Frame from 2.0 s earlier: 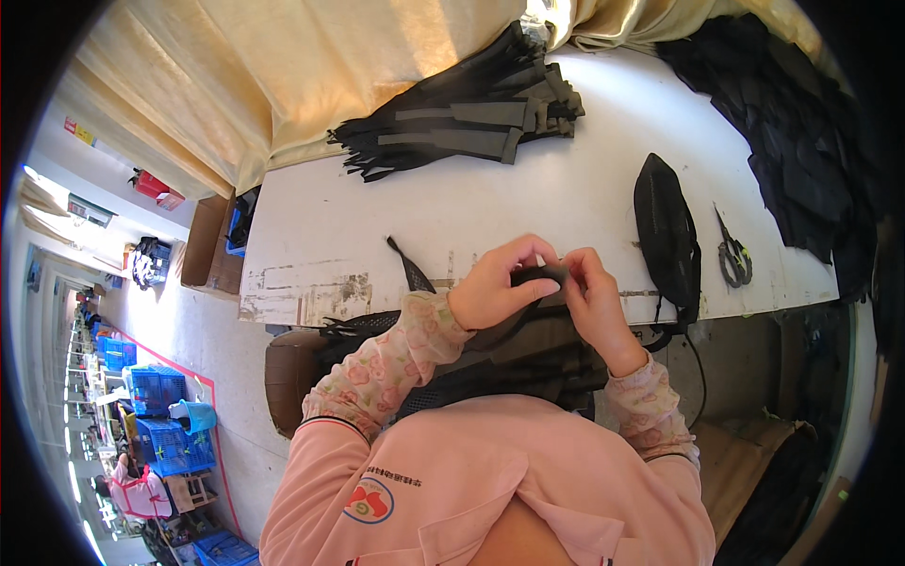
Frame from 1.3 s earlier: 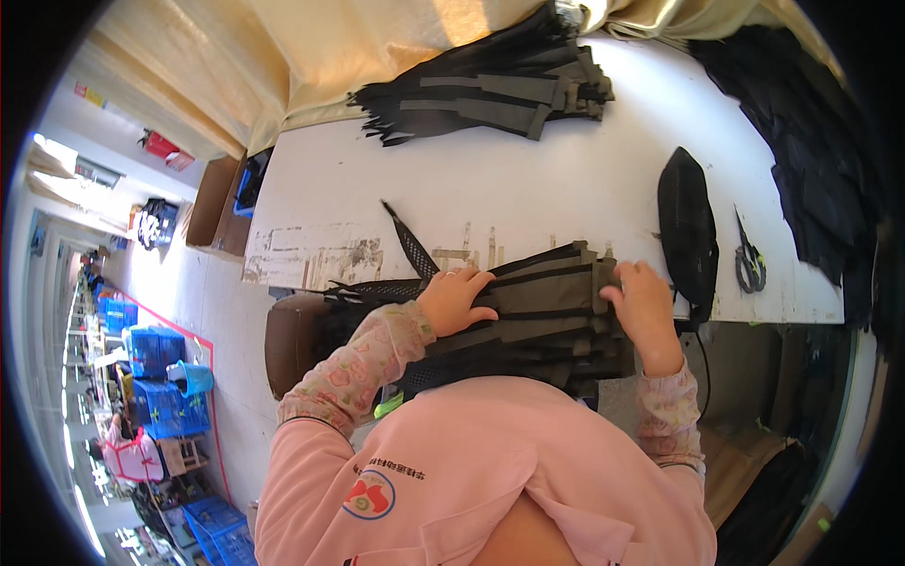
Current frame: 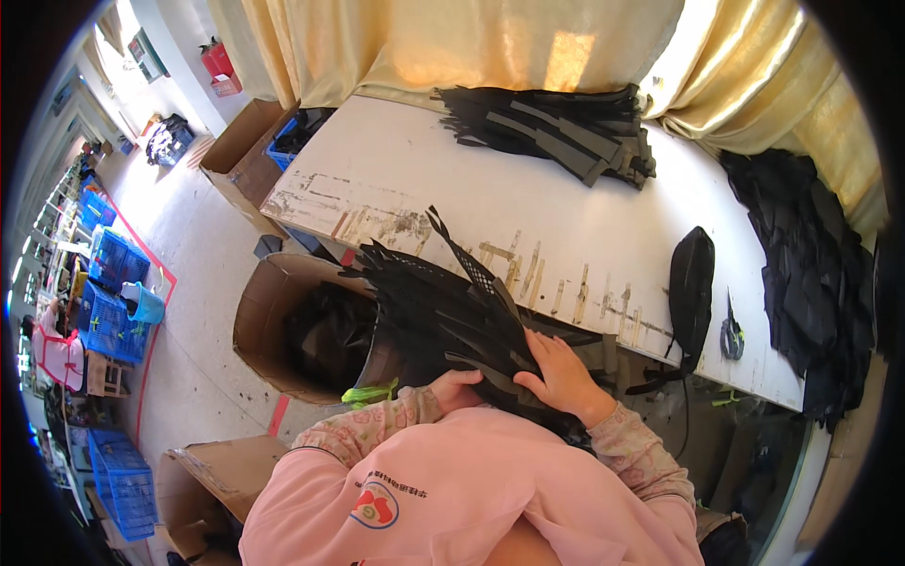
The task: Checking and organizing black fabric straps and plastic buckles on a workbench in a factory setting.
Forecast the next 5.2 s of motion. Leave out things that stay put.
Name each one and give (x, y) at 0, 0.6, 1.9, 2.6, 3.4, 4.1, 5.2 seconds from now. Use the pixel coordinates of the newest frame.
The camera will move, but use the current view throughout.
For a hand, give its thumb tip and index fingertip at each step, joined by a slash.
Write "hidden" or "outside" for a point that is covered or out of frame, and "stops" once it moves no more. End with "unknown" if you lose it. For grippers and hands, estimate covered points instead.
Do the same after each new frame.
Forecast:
bundle of black fabric straps: (460, 333) (543, 144) (562, 202) stops
left hand: (480, 376)/(506, 365) (548, 184)/(573, 176) (527, 226)/(577, 208) (589, 205)/(591, 187) (587, 167)/(584, 134) (588, 170)/(584, 138) (492, 125)/(511, 122)
right hand: (516, 379)/(530, 328) (599, 187)/(601, 118) (580, 218)/(589, 178) (635, 154)/(630, 153) (631, 124)/(655, 117) (658, 112)/(666, 114) (608, 38)/(602, 38)

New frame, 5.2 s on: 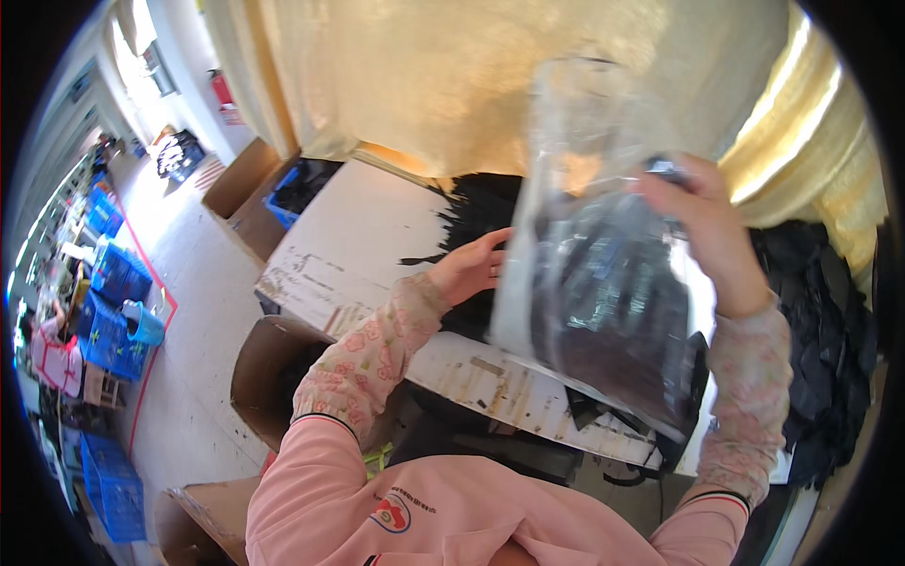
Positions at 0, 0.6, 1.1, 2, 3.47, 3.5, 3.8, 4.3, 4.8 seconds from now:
clear plastic bag of buckles: (601, 269) (360, 275) (378, 277) stops
left hand: (493, 249)/(517, 234) (324, 304)/(320, 300) (328, 303)/(328, 297) (475, 373)/(506, 359) (464, 376)/(463, 377) (464, 371)/(462, 373) (430, 304)/(423, 292) (442, 331)/(443, 330) (435, 349)/(446, 352)
right hand: (644, 183)/(635, 179) (405, 228)/(394, 222) (498, 409)/(493, 402) (592, 414)/(613, 377) (477, 386)/(478, 373) (474, 384)/(474, 373) (464, 376)/(463, 371) (471, 378)/(465, 370) (468, 388)/(460, 365)

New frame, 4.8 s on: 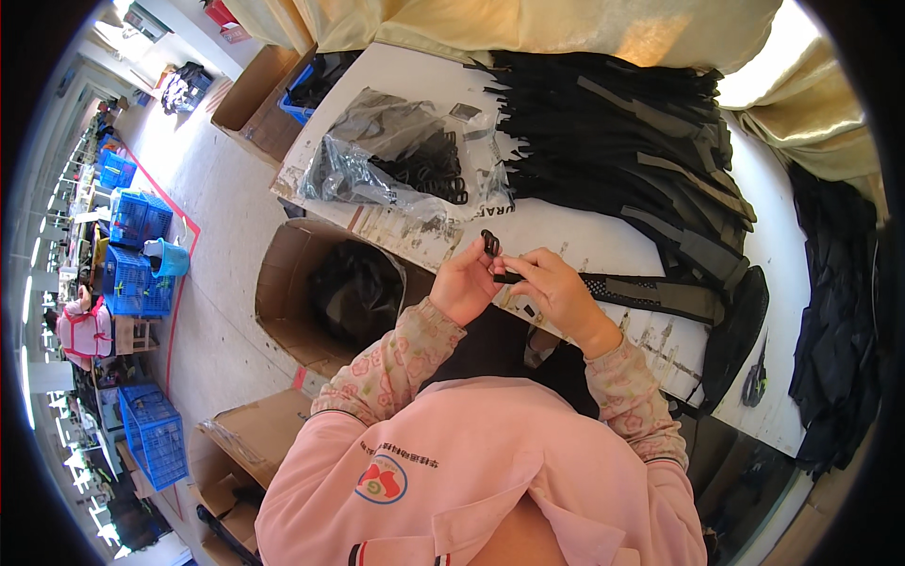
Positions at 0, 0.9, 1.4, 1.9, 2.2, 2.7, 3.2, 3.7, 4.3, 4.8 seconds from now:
black mesh strap: (633, 291) (633, 293) (635, 292) (633, 288) (632, 286) (635, 287) (635, 277) (635, 278) (632, 262) (642, 291)
black plastic buckle: (489, 243) (483, 234) (517, 256) (524, 270) (526, 266) (533, 255) (544, 268) (546, 269) (536, 251) (527, 238)
left hand: (477, 242)/(489, 246) (466, 231)/(483, 234) (504, 246)/(511, 254) (517, 255)/(523, 261) (518, 254)/(521, 262) (526, 252)/(522, 260) (534, 263)/(531, 260) (545, 294)/(543, 273) (519, 263)/(510, 245) (517, 237)/(532, 237)
right hand: (515, 289)/(508, 262) (525, 273)/(519, 262) (533, 266)/(526, 266) (540, 282)/(537, 279) (539, 278)/(537, 273) (547, 271)/(543, 261) (541, 282)/(558, 267) (561, 260)/(554, 261) (557, 207)/(559, 208) (554, 264)/(552, 255)

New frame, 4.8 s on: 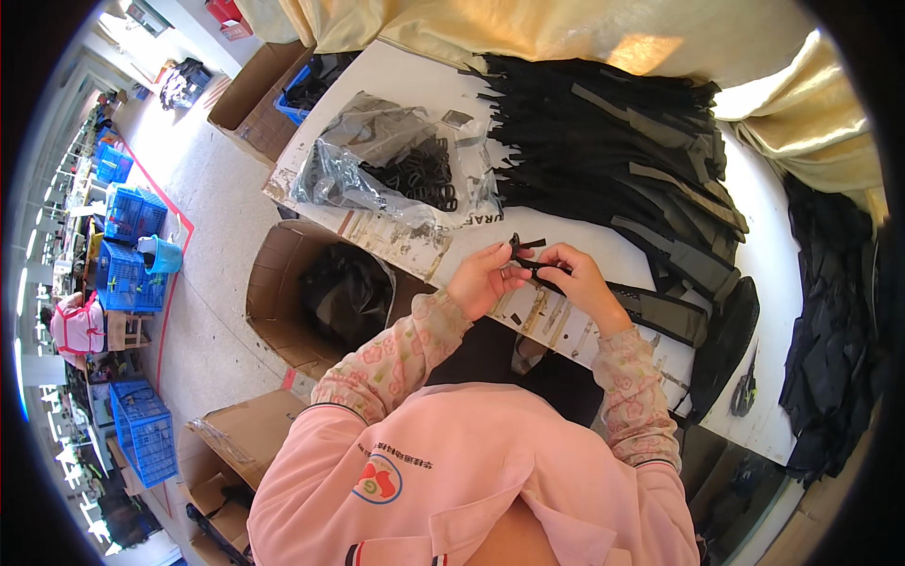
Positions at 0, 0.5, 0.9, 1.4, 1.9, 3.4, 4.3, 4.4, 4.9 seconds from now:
black mesh strap: hidden hidden hidden (636, 282) (619, 297) (630, 301) (631, 299) (631, 300) (628, 288)
black plastic buckle: (516, 248) (515, 260) (504, 271) (494, 270) (482, 268) stops
black plastic buckle: hidden hidden hidden hidden (444, 199) (507, 250) (521, 252) (518, 255) (526, 249)
left hand: (506, 247)/(520, 246) (507, 264)/(514, 254) (491, 272)/(498, 263) (486, 254)/(484, 231) (454, 209)/(447, 197) (505, 250)/(504, 239) (508, 254)/(516, 241) (507, 250)/(512, 236) (522, 244)/(521, 244)
right hand: (542, 273)/(541, 264) (531, 269)/(525, 258) (542, 248)/(543, 237) (534, 259)/(531, 250) (516, 256)/(512, 234) (519, 258)/(513, 263) (528, 261)/(525, 252) (525, 266)/(523, 256) (532, 272)/(536, 261)

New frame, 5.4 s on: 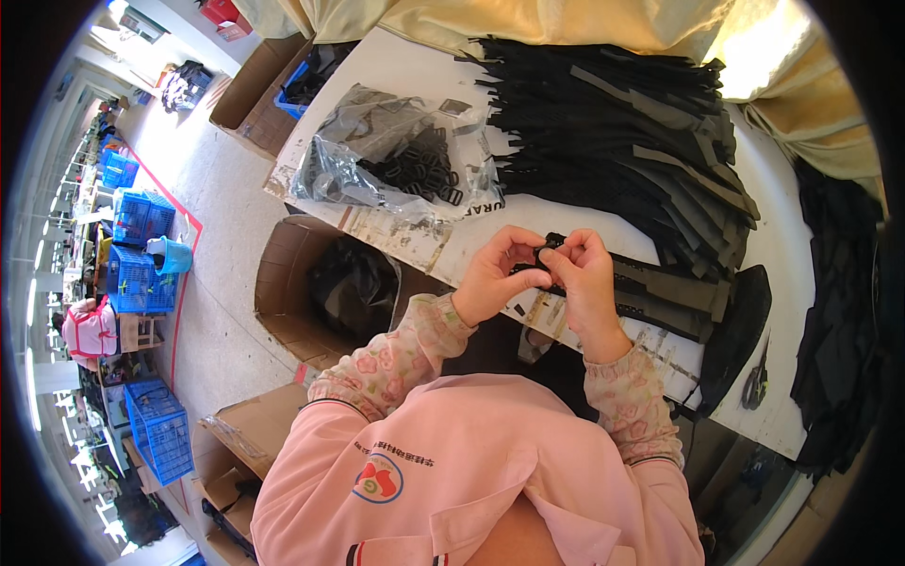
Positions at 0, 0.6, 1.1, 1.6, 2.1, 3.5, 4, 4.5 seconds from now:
black mesh strap: (633, 277) (592, 270) (625, 290) stops
black mesh strap: hidden hidden hidden hidden (611, 241) (609, 275) (613, 278) (613, 284)
black plastic buckle: (553, 242) (476, 243) (480, 231) (480, 231) (480, 231) hidden hidden hidden
black plastic buckle: hidden hidden hidden hidden hidden (452, 197) (491, 227) (494, 230)
left hand: (543, 269)/(540, 256) (488, 256)/(481, 241) (540, 287)/(542, 263) (539, 283)/(544, 268) (544, 218)/(566, 197) (452, 207)/(451, 192) (490, 235)/(487, 228) (493, 234)/(491, 232)
right hand: (545, 252)/(560, 245) (618, 166)/(628, 142) (632, 188)/(635, 178) (645, 121)/(641, 113) (686, 269)/(681, 266) (514, 244)/(507, 233) (513, 256)/(504, 232) (515, 256)/(507, 235)

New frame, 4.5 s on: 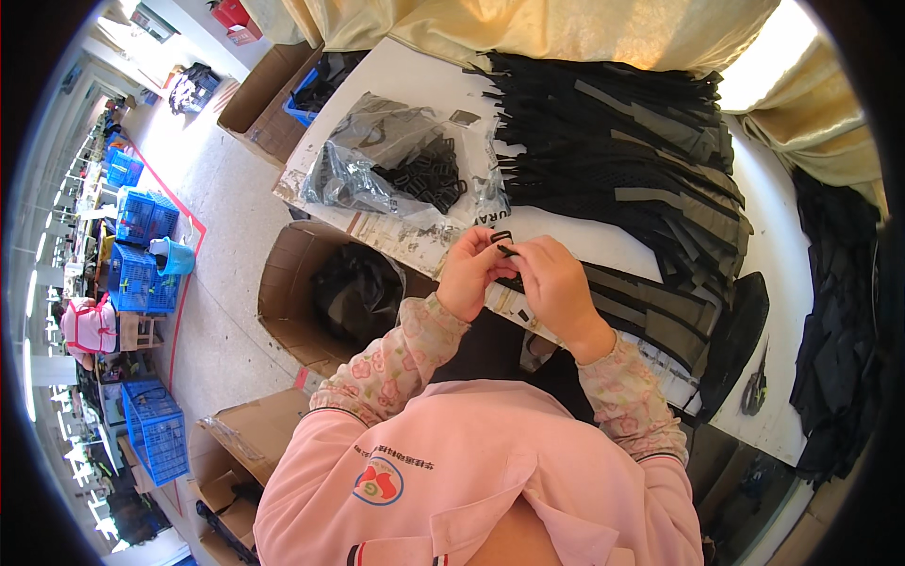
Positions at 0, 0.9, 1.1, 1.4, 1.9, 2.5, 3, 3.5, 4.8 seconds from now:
black mesh strap: (615, 290) (621, 311) (622, 309) (619, 307) (618, 307) (575, 311) (569, 306) (567, 296) (578, 314)
black plastic buckle: (501, 238) (525, 251) (526, 251) (525, 249) (526, 248) (528, 251) (534, 235) (522, 232) (505, 255)
left hand: (500, 242)/(498, 240) (513, 266)/(516, 250) (511, 264)/(519, 251) (512, 262)/(520, 250) (513, 265)/(517, 250) (514, 256)/(519, 248) (519, 232)/(525, 240) (523, 234)/(525, 235) (527, 275)/(512, 261)
right hand: (522, 263)/(514, 242) (537, 258)/(527, 265) (537, 257)/(527, 263) (536, 253)/(526, 255) (533, 258)/(529, 253) (530, 264)/(532, 245) (536, 253)/(537, 239) (530, 240)/(527, 234) (554, 247)/(559, 247)

